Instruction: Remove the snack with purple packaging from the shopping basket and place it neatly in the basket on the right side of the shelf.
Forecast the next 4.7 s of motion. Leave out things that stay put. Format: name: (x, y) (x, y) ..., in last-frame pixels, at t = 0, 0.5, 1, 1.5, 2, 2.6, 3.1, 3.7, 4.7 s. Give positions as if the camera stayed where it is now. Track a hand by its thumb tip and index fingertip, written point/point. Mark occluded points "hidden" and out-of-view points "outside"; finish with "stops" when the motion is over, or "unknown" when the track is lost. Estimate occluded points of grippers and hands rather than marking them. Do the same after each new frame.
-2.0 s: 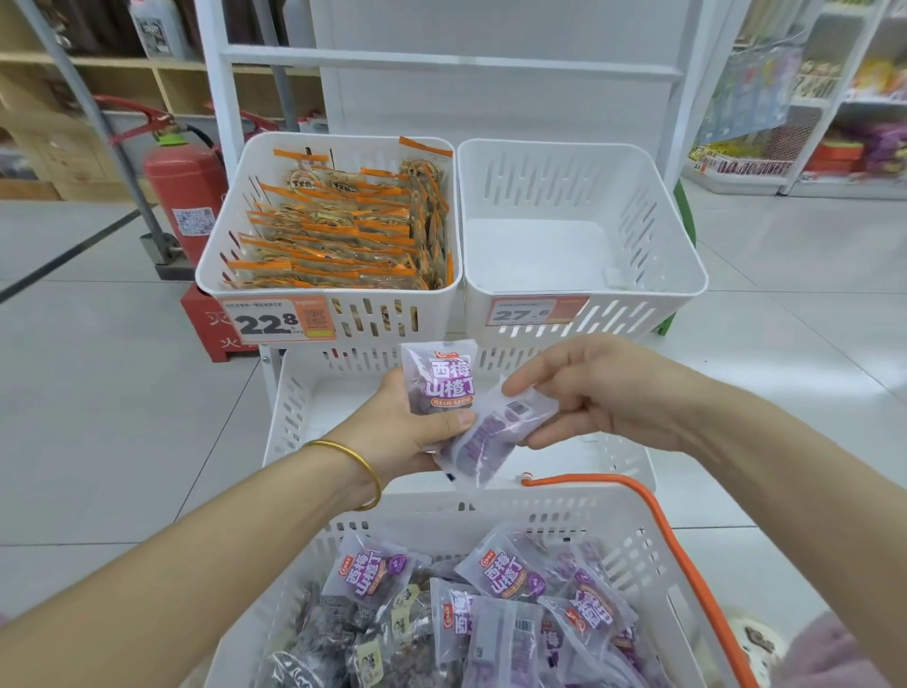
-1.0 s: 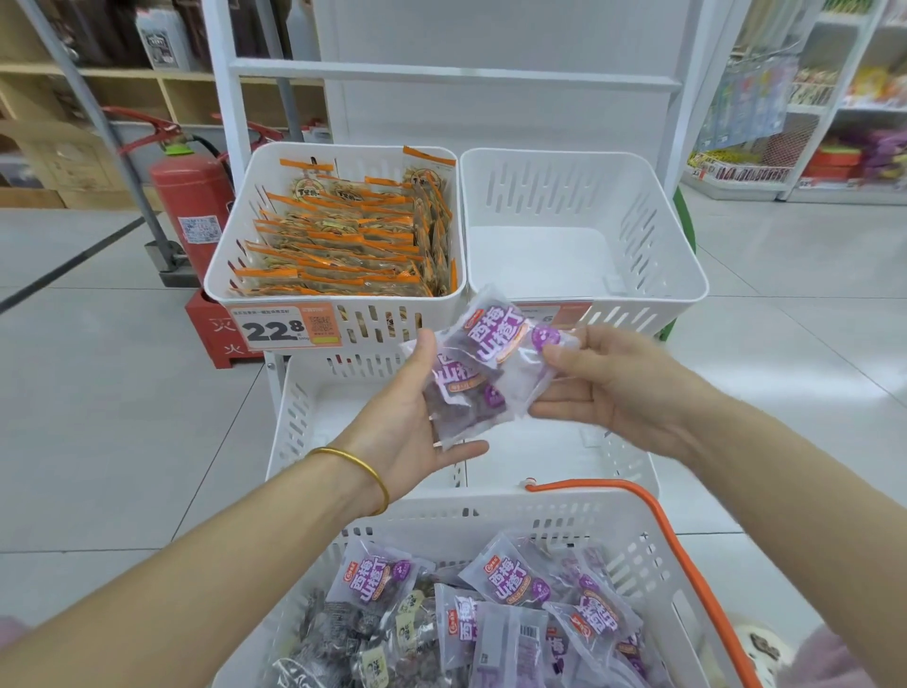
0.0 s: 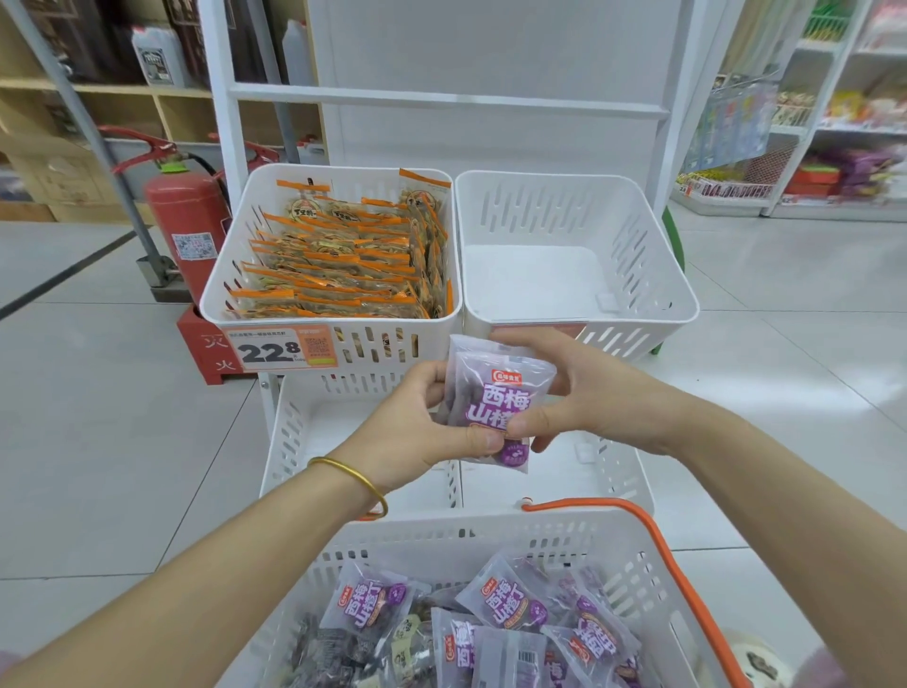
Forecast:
purple snack packet: (459, 380) (510, 210) hidden hidden hidden hidden hidden hidden hidden
purple snack packet: (502, 406) (530, 248) (500, 319) hidden hidden hidden hidden hidden hidden
purple snack packet: (506, 599) (506, 599) (506, 599) (506, 599) (502, 596) (501, 525) (464, 468) (462, 422) (490, 389)
purple snack packet: hidden hidden hidden hidden hidden hidden (539, 444) (529, 440) (527, 415)
left hand: (505, 443)/(479, 374) (483, 376)/(460, 310) (487, 381)/(473, 322) (493, 489)/(490, 449) (489, 529)/(487, 498) (520, 543)/(511, 533) (490, 473)/(497, 466) (479, 431)/(488, 407) (536, 460)/(504, 386)
right hand: (505, 437)/(486, 341) (529, 270)/(533, 202) (522, 314)/(510, 317) (573, 538)/(542, 523) (503, 613)/(518, 585) (514, 515)/(536, 511) (529, 442)/(509, 426) (503, 442)/(521, 341) (527, 437)/(500, 365)

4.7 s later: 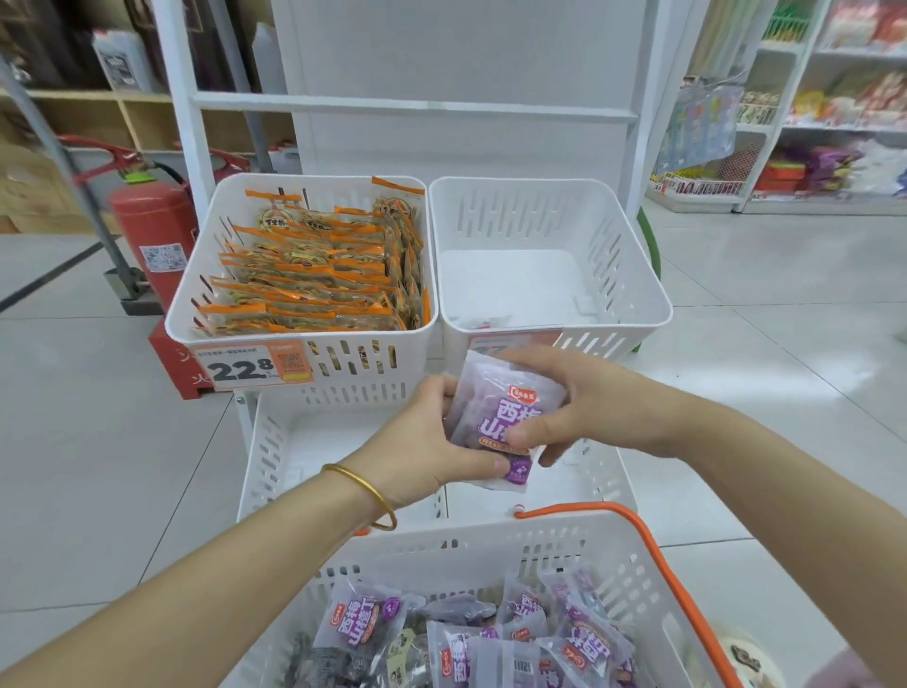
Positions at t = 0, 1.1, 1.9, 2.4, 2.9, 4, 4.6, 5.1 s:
purple snack packet: (506, 423) (478, 298) stops
purple snack packet: hidden hidden outside (498, 614) (457, 494) (481, 402) (471, 249) (471, 255)
purple snack packet: (591, 641) (591, 641) (584, 642) (597, 641) (518, 518) (514, 439) (476, 273) (475, 270)
left hand: (514, 470)/(481, 394) (459, 444)/(461, 395) outside/(520, 650) (497, 596)/(487, 599) (461, 458)/(475, 474) (527, 476)/(501, 407) (465, 338)/(434, 307) (455, 352)/(437, 317)
right hand: (504, 448)/(475, 375) (570, 421)/(535, 387) (568, 655)/(574, 605) (584, 635)/(588, 579) (520, 480)/(524, 472) (510, 444)/(498, 343) (481, 274)/(476, 243) (526, 275)/(509, 229)

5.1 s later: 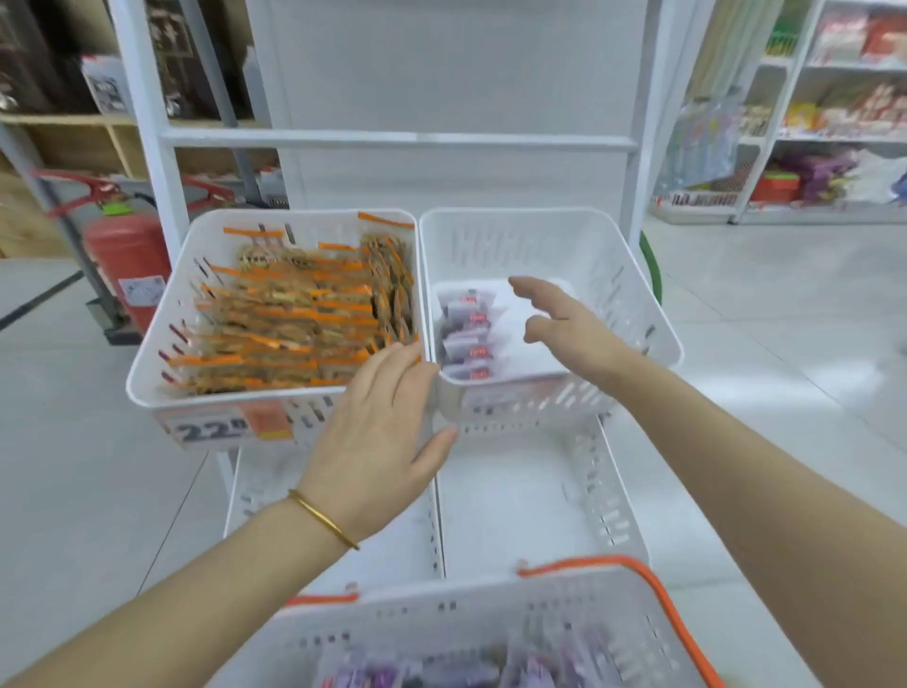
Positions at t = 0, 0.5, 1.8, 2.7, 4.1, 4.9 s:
purple snack packet: hidden outside (497, 681) (461, 568) (437, 575) (546, 228)
purple snack packet: hidden outside (558, 657) (531, 568) (494, 585) (559, 255)
left hand: (450, 428)/(430, 381) outside outside/(526, 645) (473, 567)/(487, 556) (535, 663)/(480, 541) (497, 347)/(457, 300)
right hand: (527, 330)/(508, 277) outside (525, 615)/(563, 535) (532, 555)/(521, 522) (508, 592)/(519, 542) (558, 266)/(568, 211)

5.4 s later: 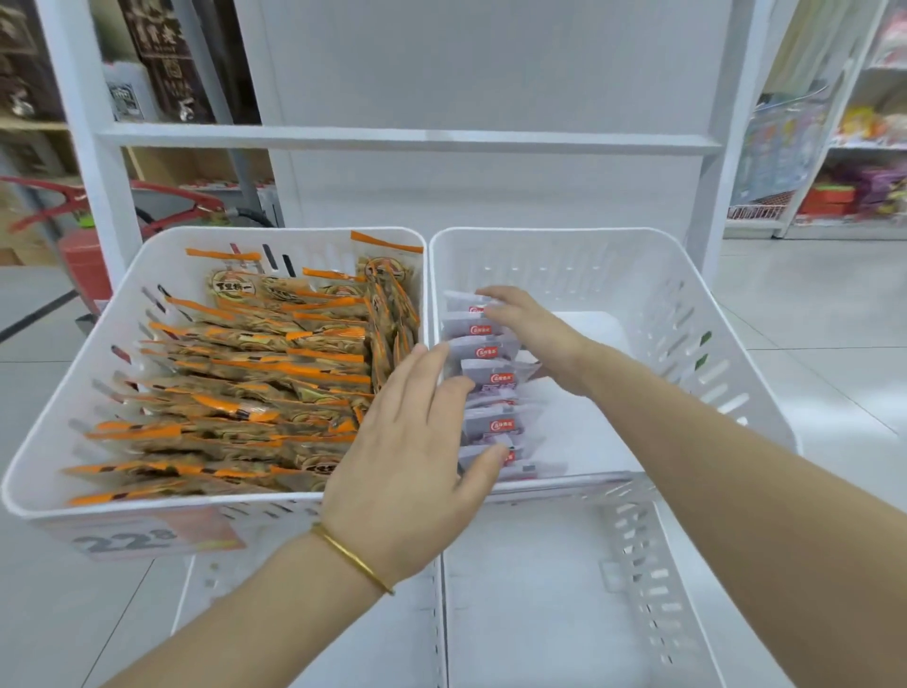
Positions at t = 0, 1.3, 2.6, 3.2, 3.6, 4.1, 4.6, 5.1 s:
purple snack packet: hidden outside outside outside outside (624, 355) (572, 431) hidden
purple snack packet: hidden outside outside outside outside (661, 392) (595, 452) hidden
left hand: (497, 440)/(468, 391) outside outside outside outside/(529, 682) (576, 539)/(513, 395) (519, 555)/(491, 421) outside
right hand: (481, 304)/(471, 293) outside outside outside outside/(566, 605) (640, 392)/(630, 305) (601, 406)/(567, 403) outside

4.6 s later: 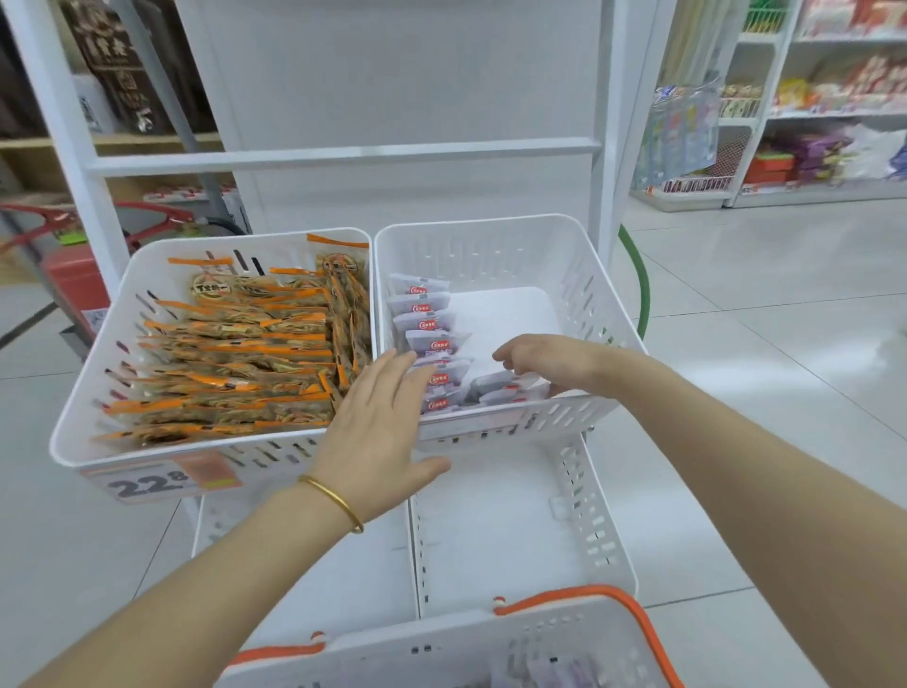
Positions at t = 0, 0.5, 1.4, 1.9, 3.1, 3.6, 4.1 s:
purple snack packet: outside outside outside outside outside (513, 302) (491, 340)
purple snack packet: outside outside hidden hidden outside (533, 319) (493, 363)
left hand: (449, 471)/(426, 376) outside/(393, 646) outside outside outside/(398, 560) (462, 418)/(433, 375) (462, 415)/(425, 379)
right hand: (512, 359)/(492, 361) outside outside outside outside/(462, 541) (533, 317)/(521, 281) (502, 349)/(483, 325)

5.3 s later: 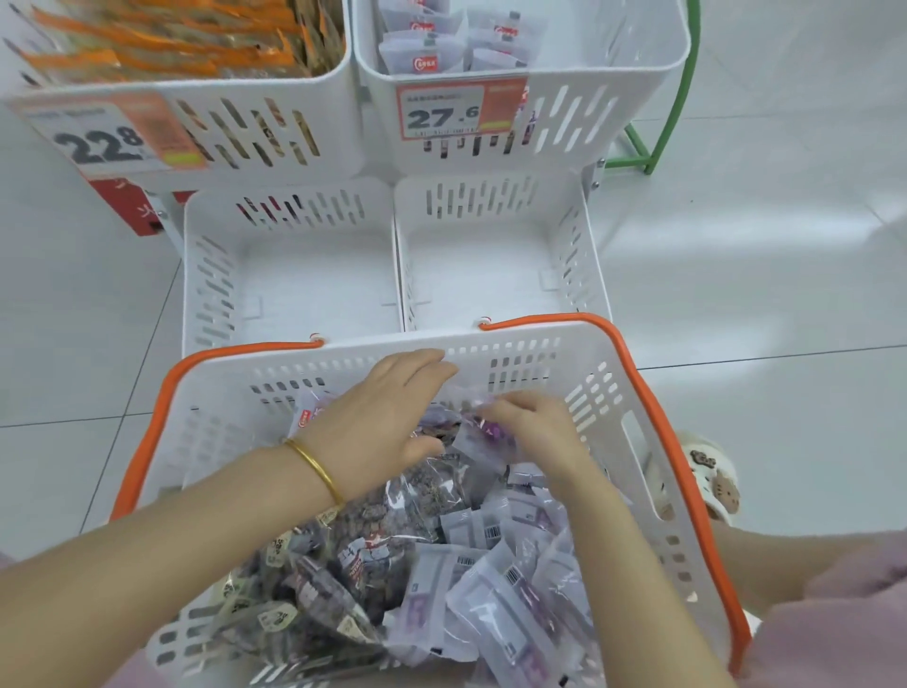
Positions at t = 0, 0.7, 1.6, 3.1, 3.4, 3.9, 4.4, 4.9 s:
purple snack packet: (485, 440) (407, 404) (386, 380) outside outside hidden hidden hidden
purple snack packet: hidden (490, 419) (450, 367) (471, 5) outside hidden hidden hidden
clear bag of dark dried fruit: hidden hidden (466, 462) (466, 462) (466, 462) (466, 462) (483, 455) (419, 443)
left hand: (452, 433)/(462, 350) (401, 419)/(393, 389) (391, 322)/(375, 333) (446, 47)/(427, 46) (433, 30)/(417, 30) (388, 400)/(392, 372) (380, 433)/(390, 408) (408, 442)/(396, 388)
right hand: (478, 403)/(480, 410) (460, 426)/(503, 403) (440, 330)/(424, 314) outside outside (517, 447)/(502, 423) (529, 447)/(525, 459) (403, 383)/(403, 369)

